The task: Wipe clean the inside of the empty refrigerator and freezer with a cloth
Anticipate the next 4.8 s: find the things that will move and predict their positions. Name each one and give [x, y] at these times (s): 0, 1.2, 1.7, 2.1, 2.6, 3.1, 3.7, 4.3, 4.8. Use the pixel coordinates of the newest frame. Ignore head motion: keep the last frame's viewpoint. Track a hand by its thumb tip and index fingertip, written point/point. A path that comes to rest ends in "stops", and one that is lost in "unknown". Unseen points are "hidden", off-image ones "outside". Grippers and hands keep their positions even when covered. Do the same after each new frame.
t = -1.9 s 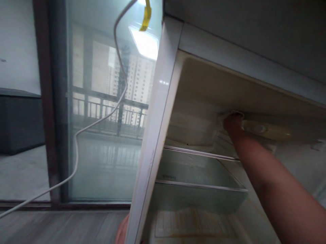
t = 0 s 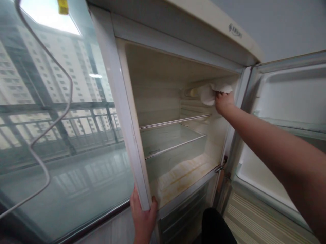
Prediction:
white cleaning cloth: [214, 91] hidden hidden hidden [218, 106] [224, 98] [224, 92] [226, 91] [189, 125]

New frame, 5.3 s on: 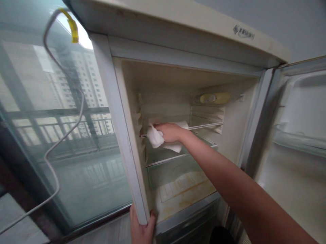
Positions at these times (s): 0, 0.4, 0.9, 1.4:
white cleaning cloth: [163, 138] [163, 130] [178, 128] [210, 125]
right hand: [156, 138]/[154, 135] [149, 136]/[147, 136] [175, 131]/[173, 129] [206, 125]/[208, 125]

